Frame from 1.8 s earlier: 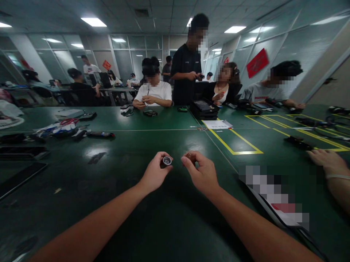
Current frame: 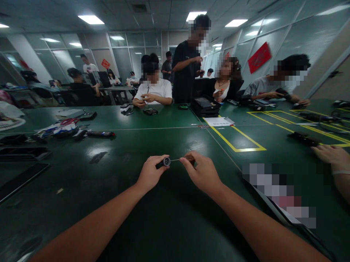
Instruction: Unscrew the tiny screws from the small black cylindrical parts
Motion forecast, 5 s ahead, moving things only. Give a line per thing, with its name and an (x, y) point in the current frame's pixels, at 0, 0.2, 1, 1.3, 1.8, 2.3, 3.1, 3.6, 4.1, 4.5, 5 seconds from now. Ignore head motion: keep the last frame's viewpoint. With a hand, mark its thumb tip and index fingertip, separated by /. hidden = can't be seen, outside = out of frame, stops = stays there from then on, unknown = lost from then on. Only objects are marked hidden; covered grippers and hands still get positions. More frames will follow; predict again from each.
right hand: (181, 159)/(183, 162) (181, 162)/(178, 159) (182, 161)/(178, 154) (182, 160)/(178, 153) (182, 161)/(179, 154) (185, 157)/(181, 156) (186, 156)/(184, 154) (194, 149)/(191, 152) (187, 156)/(184, 155) stops

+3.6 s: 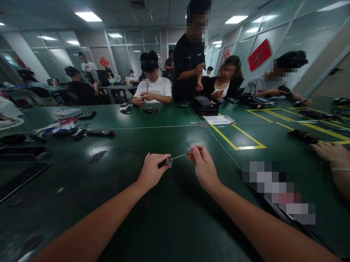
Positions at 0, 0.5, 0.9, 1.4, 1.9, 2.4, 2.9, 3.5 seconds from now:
right hand: (194, 147)/(191, 150) (187, 154)/(185, 154) (190, 153)/(188, 154) (189, 153)/(187, 155) (187, 154)/(185, 155) (187, 155)/(185, 156) (189, 154)/(186, 155) (189, 152)/(187, 154)

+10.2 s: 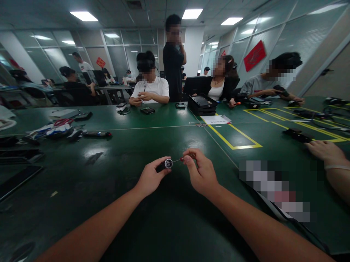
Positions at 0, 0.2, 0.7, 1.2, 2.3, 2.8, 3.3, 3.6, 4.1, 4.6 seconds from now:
right hand: (186, 157)/(183, 156) (183, 162)/(179, 162) (187, 159)/(179, 157) (184, 159)/(178, 154) (181, 159)/(175, 155) (182, 158)/(177, 155) (183, 156)/(179, 154) (182, 158)/(181, 156) (193, 145)/(190, 150) (186, 154)/(183, 156)

